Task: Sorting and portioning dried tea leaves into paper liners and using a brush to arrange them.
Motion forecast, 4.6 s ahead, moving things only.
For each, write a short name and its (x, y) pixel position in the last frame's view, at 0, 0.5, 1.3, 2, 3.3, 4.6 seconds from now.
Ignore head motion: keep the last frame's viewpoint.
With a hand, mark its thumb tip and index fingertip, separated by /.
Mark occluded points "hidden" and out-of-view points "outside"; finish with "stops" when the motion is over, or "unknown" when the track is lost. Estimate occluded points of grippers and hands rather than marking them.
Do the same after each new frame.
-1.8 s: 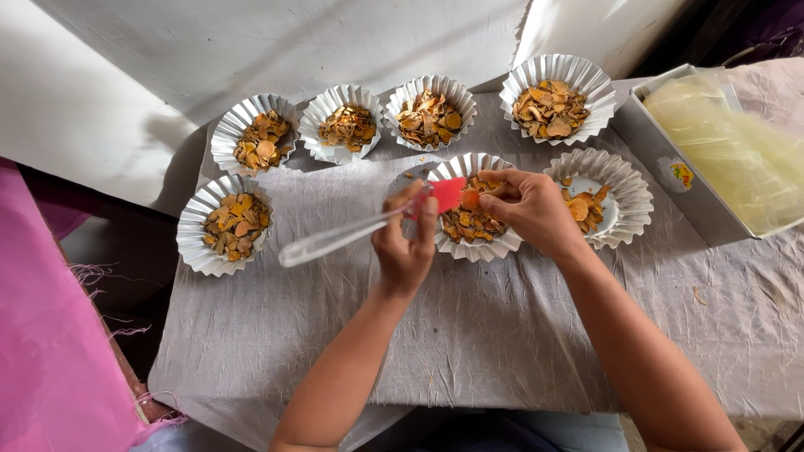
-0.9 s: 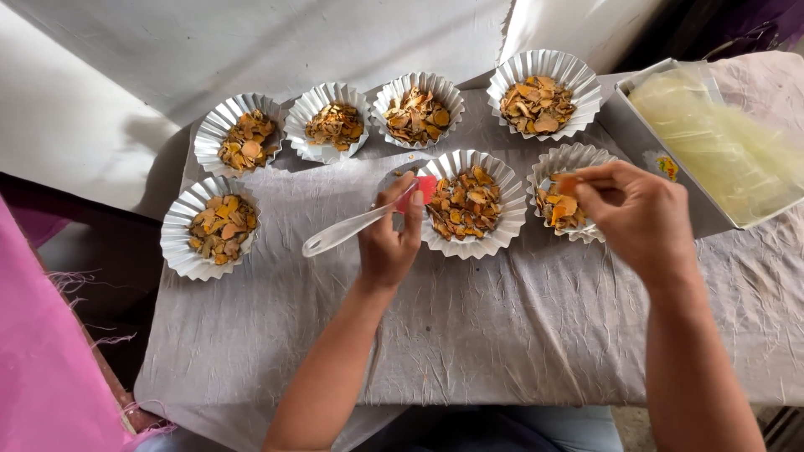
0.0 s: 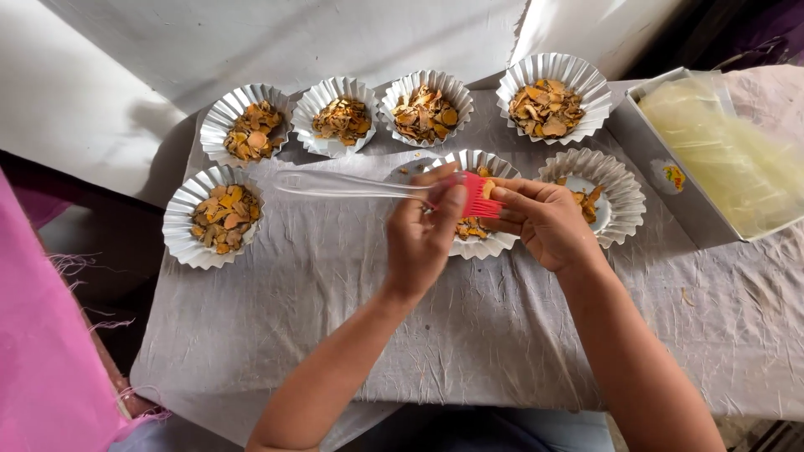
red silicone brush with clear handle: (389, 190) (427, 195) (394, 199) (377, 210) (403, 237) (408, 239)
left hand: (460, 191)/(455, 166) (483, 187)/(484, 164) (442, 184)/(439, 163) (444, 195)/(441, 175) (460, 212)/(456, 191) (463, 211)/(461, 191)
right hand: (496, 191)/(489, 184) (502, 193)/(497, 187) (493, 205)/(497, 204) (489, 200)/(488, 192) (481, 195)/(478, 196) (482, 204)/(478, 193)

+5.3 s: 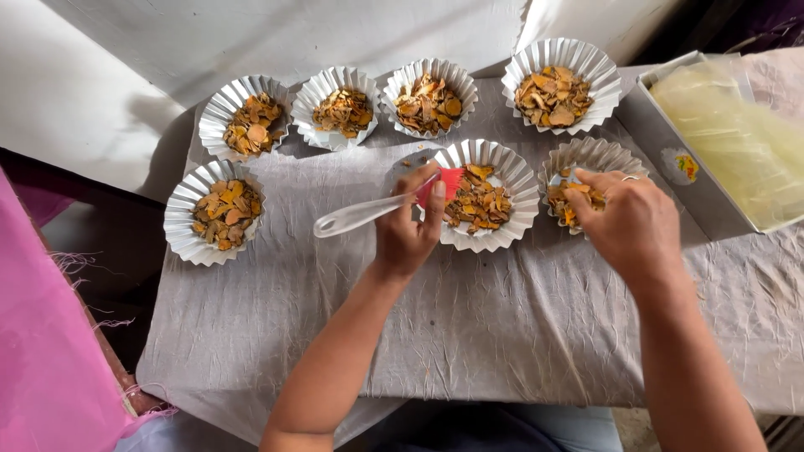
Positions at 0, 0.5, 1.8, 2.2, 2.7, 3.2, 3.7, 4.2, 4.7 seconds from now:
red silicone brush with clear handle: (389, 205) (370, 203) (402, 206) (394, 202) (421, 233) (399, 205) (402, 204) (388, 223) (436, 232)
left hand: (437, 188)/(434, 165) (427, 179)/(420, 160) (447, 188)/(445, 167) (446, 187)/(442, 166) (472, 205)/(470, 183) (446, 192)/(441, 169) (452, 192)/(446, 169) (448, 200)/(443, 178) (477, 213)/(475, 195)
right hand: (567, 192)/(576, 169) (451, 205)/(454, 201) (485, 217)/(489, 202) (491, 204)/(489, 193) (490, 195)/(488, 189) (579, 195)/(581, 176) (493, 209)/(501, 208) (491, 201)/(491, 195) (501, 199)/(499, 193)

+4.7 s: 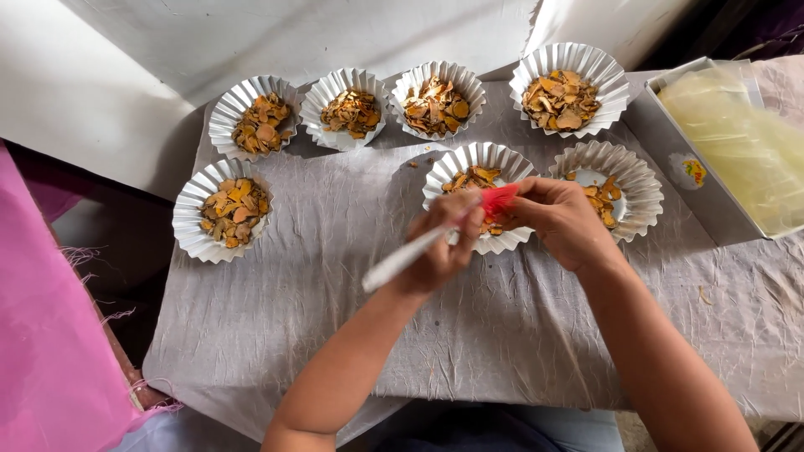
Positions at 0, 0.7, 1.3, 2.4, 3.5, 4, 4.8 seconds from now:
red silicone brush with clear handle: (440, 235) (391, 210) (413, 248) (395, 213) (380, 203) (372, 202) (406, 231)
dried orange-brown slice: hidden hidden hidden hidden hidden (458, 196) (491, 203)
left hand: (481, 216)/(479, 198) (444, 188)/(435, 162) (469, 215)/(466, 194) (446, 189)/(440, 167) (433, 185)/(424, 166) (428, 179)/(416, 159) (466, 208)/(463, 189)
right hand: (504, 202)/(503, 196) (474, 212)/(478, 202) (499, 200)/(502, 198) (472, 209)/(475, 213) (532, 189)/(533, 171) (468, 204)/(471, 208) (496, 209)/(497, 212)

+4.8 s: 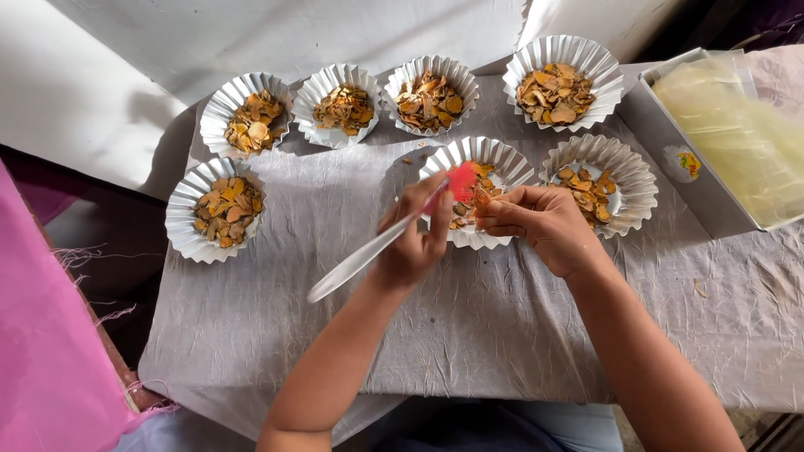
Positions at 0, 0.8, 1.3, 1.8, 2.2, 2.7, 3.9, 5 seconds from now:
red silicone brush with clear handle: (397, 230) (383, 204) (383, 205) (384, 214) (387, 193) (388, 192) (401, 209) (395, 228)
left hand: (457, 206)/(454, 186) (432, 181)/(424, 160) (434, 184)/(425, 162) (455, 197)/(450, 175) (433, 184)/(430, 161) (436, 182)/(429, 158) (442, 195)/(437, 170) (460, 202)/(455, 178)
right hand: (488, 206)/(489, 209) (496, 180)/(496, 172) (475, 193)/(476, 195) (478, 215)/(475, 219) (576, 193)/(583, 165) (473, 203)/(476, 197) (580, 183)/(588, 166) (476, 203)/(473, 200)

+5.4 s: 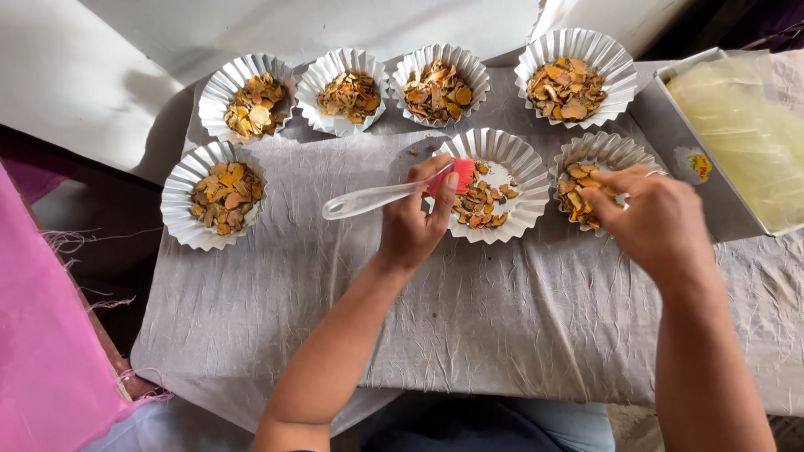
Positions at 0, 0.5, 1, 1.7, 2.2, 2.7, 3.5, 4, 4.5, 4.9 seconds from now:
red silicone brush with clear handle: (401, 192) (407, 202) (411, 193) (392, 189) (383, 187) (381, 194) (396, 192) (399, 191) (401, 196) (410, 199)
dried orange-brown slice: hidden hidden hidden hidden hidden hidden hidden hidden (493, 182) (519, 179)
left hand: (453, 182)/(448, 159) (454, 179)/(448, 154) (463, 184)/(457, 162) (449, 179)/(442, 154) (445, 174)/(432, 150) (444, 182)/(435, 159) (452, 181)/(445, 159) (452, 176)/(444, 155) (456, 182)/(448, 159) (456, 179)/(451, 157)
right hand: (584, 189)/(595, 171) (477, 200)/(478, 195) (504, 181)/(503, 176) (582, 177)/(590, 169) (481, 209)/(481, 210) (504, 180)/(498, 176) (574, 167)/(582, 148) (474, 203)/(474, 196) (500, 176)/(501, 172) (528, 174)/(532, 163)

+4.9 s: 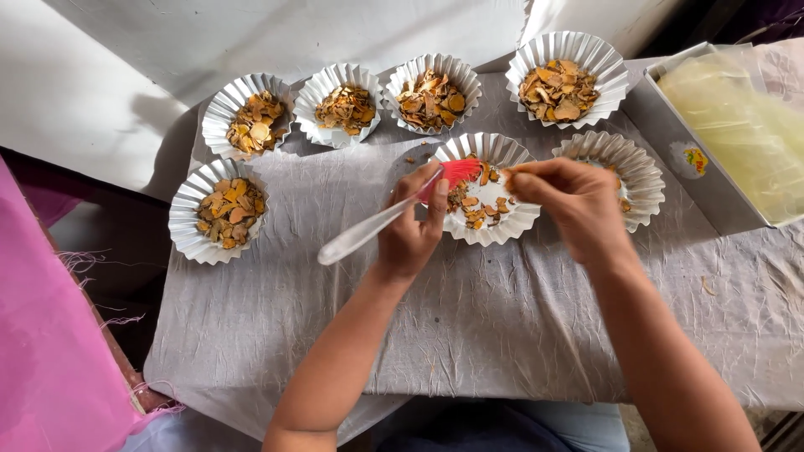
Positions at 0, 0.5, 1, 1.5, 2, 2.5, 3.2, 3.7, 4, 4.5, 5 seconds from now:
red silicone brush with clear handle: (402, 207) (377, 196) (377, 188) (366, 157) (376, 190) (445, 178) (372, 162) (363, 175) (392, 177) (405, 207) (374, 197)
left hand: (446, 185)/(440, 164) (433, 177)/(422, 153) (437, 175)/(427, 153) (431, 156)/(424, 136) (445, 175)/(438, 151) (480, 171)/(483, 144) (427, 155)/(421, 136) (418, 161)/(418, 152) (456, 179)/(445, 152) (469, 194)/(464, 170) (423, 169)/(419, 146)
right hand: (517, 177)/(521, 166) (522, 187)/(522, 171) (470, 199)/(472, 194) (453, 206)/(452, 186) (485, 180)/(484, 171) (499, 180)/(496, 173) (547, 180)/(554, 159) (457, 198)/(462, 195) (487, 178)/(485, 169) (495, 187)/(495, 178) (468, 187)/(473, 173)

